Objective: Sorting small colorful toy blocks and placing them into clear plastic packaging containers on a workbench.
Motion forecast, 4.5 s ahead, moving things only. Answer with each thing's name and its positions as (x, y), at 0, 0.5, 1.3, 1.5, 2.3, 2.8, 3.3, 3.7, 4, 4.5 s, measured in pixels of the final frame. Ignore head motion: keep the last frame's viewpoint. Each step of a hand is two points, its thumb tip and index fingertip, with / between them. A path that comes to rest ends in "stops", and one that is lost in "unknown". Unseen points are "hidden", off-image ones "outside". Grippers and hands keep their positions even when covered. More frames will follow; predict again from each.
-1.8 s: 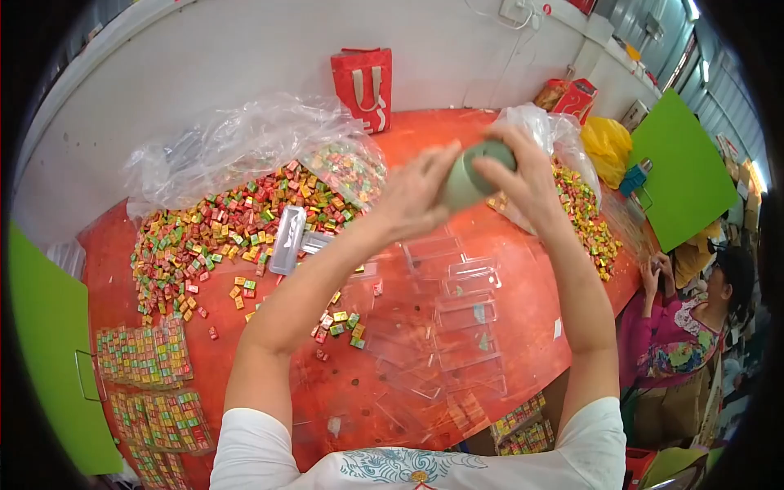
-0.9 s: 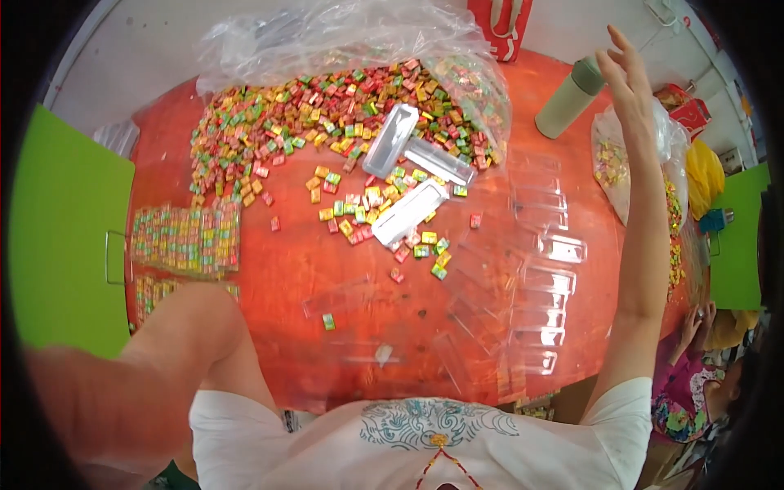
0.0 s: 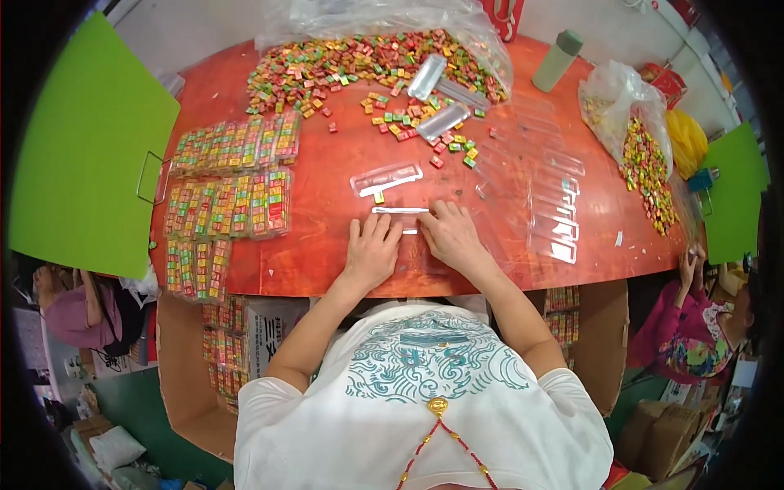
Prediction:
clear plastic tray: (387, 179) (395, 173) (376, 172) (367, 170) stops
clear plastic tray: (401, 220) (402, 226) (379, 220) (386, 214) (385, 227) stops
small green toy block: (379, 197) (383, 198) (353, 130) (353, 130) (353, 130) hidden hidden hidden hidden hidden
left hand: (393, 244)/(397, 226) (383, 209)/(381, 196) (379, 238)/(382, 223) (378, 215)/(376, 200) (359, 153)/(365, 137) (358, 180)/(356, 168) (360, 187)/(353, 176) (374, 185)/(364, 174) (375, 182)/(363, 169) (380, 153)/(378, 141)
right hand: (426, 226)/(426, 219) (418, 171)/(419, 169) (401, 201)/(400, 194) (401, 172)/(400, 162) (405, 152)/(400, 143) (395, 170)/(399, 162) (379, 180)/(383, 174) (382, 174)/(387, 167) (392, 170)/(393, 158) (394, 152)/(394, 141)

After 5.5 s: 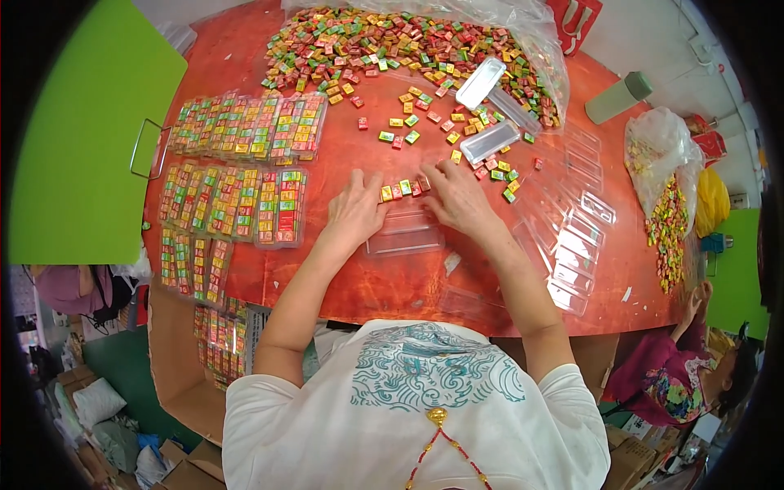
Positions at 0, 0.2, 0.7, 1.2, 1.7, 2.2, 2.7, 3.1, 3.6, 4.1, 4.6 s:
clear plastic tray: (405, 218) (405, 218) (403, 221) (396, 217) (394, 207) (408, 202) (417, 204) (414, 203) (411, 202) (394, 202) (394, 202)
row of colorful toy blocks: (402, 190) (400, 189) (403, 217) (397, 212) (394, 205) (408, 202) (420, 206) (416, 203) (412, 203) (394, 202) (394, 202)
left hand: (383, 206)/(379, 176) (385, 198)/(391, 178) (390, 224)/(396, 215) (388, 222)/(383, 189) (380, 214)/(370, 182) (389, 206)/(384, 172) (441, 173)/(443, 151) (408, 208)/(407, 176) (402, 217)/(402, 185) (384, 143)/(380, 127) (378, 140)/(365, 133)
right hand: (428, 198)/(427, 170) (414, 197)/(409, 175) (419, 224)/(414, 207) (422, 216)/(418, 200) (416, 211)/(416, 201) (449, 190)/(449, 175) (470, 192)/(476, 184) (437, 206)/(441, 199) (432, 200)/(436, 196) (416, 144)/(422, 134) (404, 149)/(405, 134)

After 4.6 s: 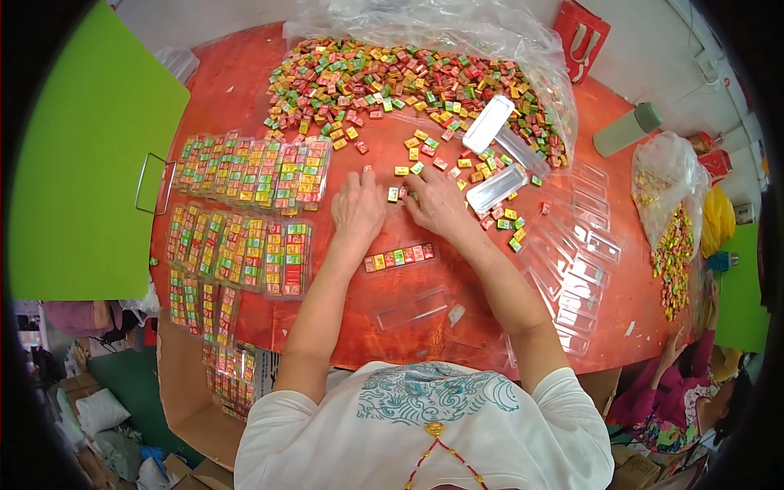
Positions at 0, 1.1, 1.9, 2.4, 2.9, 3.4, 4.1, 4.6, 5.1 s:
clear plastic tray: (414, 307) (414, 307) (414, 307) (414, 307) (414, 307) (411, 310) (412, 303) (397, 309) (400, 304)
row of colorful toy blocks: (397, 194) (402, 196) (406, 195) (403, 197) (406, 211) (410, 305) (414, 299) (397, 306) (400, 300)
left hand: (382, 188)/(369, 180) (379, 199)/(375, 188) (361, 166)/(353, 159) (387, 211)/(387, 186) (392, 222)/(394, 205) (401, 319)/(400, 295) (406, 327)/(398, 289) (380, 334)/(363, 299) (378, 330)/(372, 305)
right hand: (408, 197)/(409, 182) (422, 192)/(432, 188) (434, 196)/(442, 189) (418, 209)/(415, 183) (418, 217)/(415, 200) (428, 310)/(422, 291) (435, 305)/(432, 287) (418, 314)/(411, 299) (402, 323)/(387, 309)

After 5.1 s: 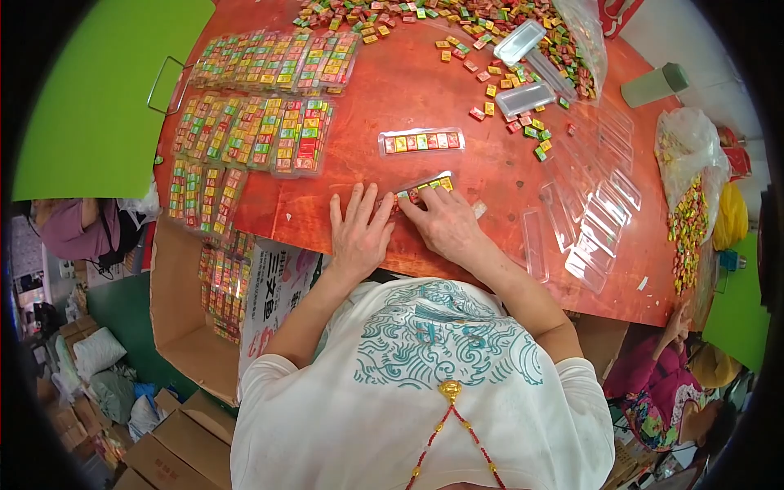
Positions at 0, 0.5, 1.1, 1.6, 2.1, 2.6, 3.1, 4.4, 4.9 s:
clear plastic tray: (419, 194) (416, 195) (416, 198) (415, 201) (414, 200) (419, 199) (429, 145) (353, 209) (350, 209)
row of colorful toy blocks: (419, 192) (416, 194) (416, 198) (415, 200) (413, 199) (419, 198) (430, 147) (356, 209) (350, 209)
left hand: (391, 226)/(388, 195) (385, 219)/(384, 187) (394, 215)/(391, 184) (387, 213)/(385, 182) (388, 208)/(382, 189) (394, 214)/(394, 181) (404, 168)/(410, 130) (350, 233)/(342, 196) (422, 188)/(431, 153)
right hand: (418, 217)/(404, 199) (420, 218)/(408, 199) (445, 203)/(443, 170) (440, 215)/(439, 184) (439, 215)/(439, 183) (441, 210)/(442, 184) (449, 160)/(449, 132) (440, 185)/(440, 151) (468, 194)/(464, 170)

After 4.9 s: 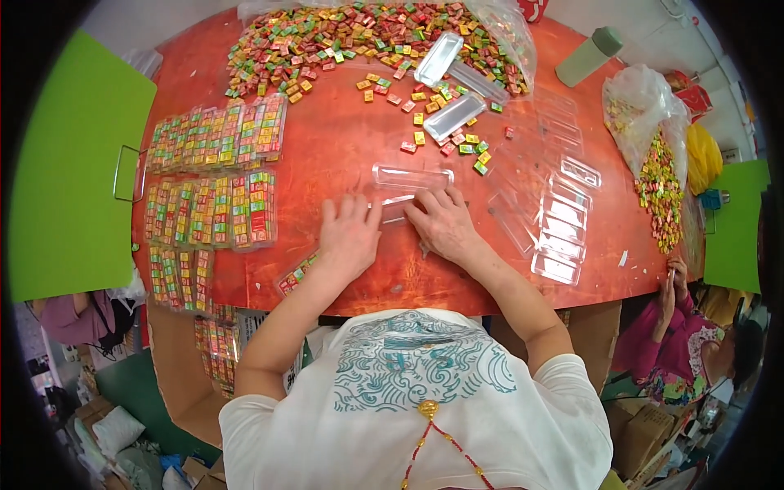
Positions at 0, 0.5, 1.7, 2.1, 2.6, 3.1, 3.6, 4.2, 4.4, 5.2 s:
clear plastic tray: (413, 178) (394, 181) (389, 186) stops
stack of nested clear trays: (454, 116) (454, 116) (443, 96) (431, 94) stops
row of colorful toy blocks: hidden hidden hidden (377, 126) (369, 130) (372, 135) (368, 139) (344, 149) (359, 140) (369, 140)
left hand: (372, 233)/(373, 198) (394, 220)/(400, 184) (365, 101)/(379, 82) (351, 135)/(364, 109) (355, 135)/(350, 128) (362, 125)/(368, 110) (347, 130)/(342, 120) (337, 159)/(330, 149) (346, 155)/(336, 145) (361, 152)/(360, 131)
right hand: (418, 226)/(408, 205) (417, 193)/(413, 177) (414, 119)/(415, 110) (402, 125)/(400, 119) (373, 144)/(380, 136) (382, 135)/(381, 128) (390, 160)/(390, 153) (357, 147)/(356, 140) (388, 126)/(390, 116) (384, 141)/(383, 131)

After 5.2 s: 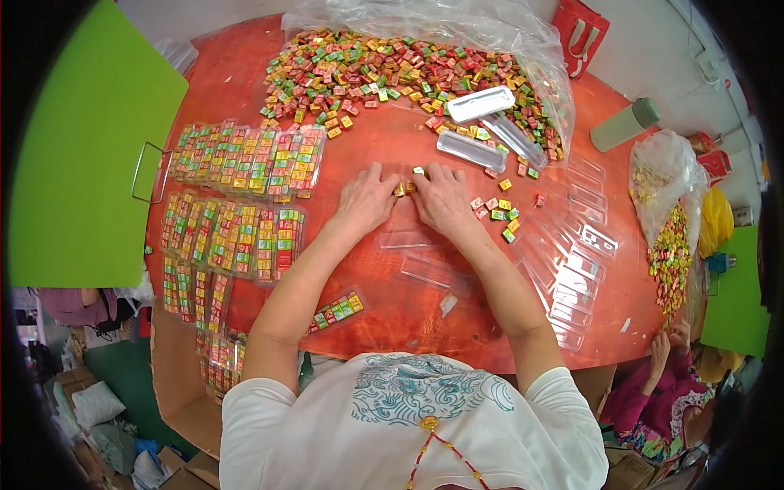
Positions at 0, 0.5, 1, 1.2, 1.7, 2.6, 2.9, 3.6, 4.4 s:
clear plastic tray: (414, 238) (414, 238) (414, 238) (414, 238) (414, 238) (414, 238) (417, 231) (419, 229) (401, 212)
row of colorful toy blocks: (403, 189) (412, 184) (417, 184) (405, 185) (407, 185) (420, 234) (418, 233) (419, 232) (403, 215)
left hand: (393, 198)/(394, 177) (406, 195)/(403, 172) (409, 198)/(407, 168) (387, 203)/(382, 167) (390, 207)/(386, 171) (404, 237)/(410, 220) (403, 250)/(400, 214) (386, 250)/(396, 229) (371, 235)/(379, 214)
right hand: (418, 192)/(418, 182) (424, 188)/(422, 172) (433, 185)/(437, 175) (431, 183)/(435, 175) (425, 184)/(432, 175) (431, 241)/(432, 220) (441, 243)/(441, 230) (442, 284)/(445, 266) (448, 211)/(451, 202)

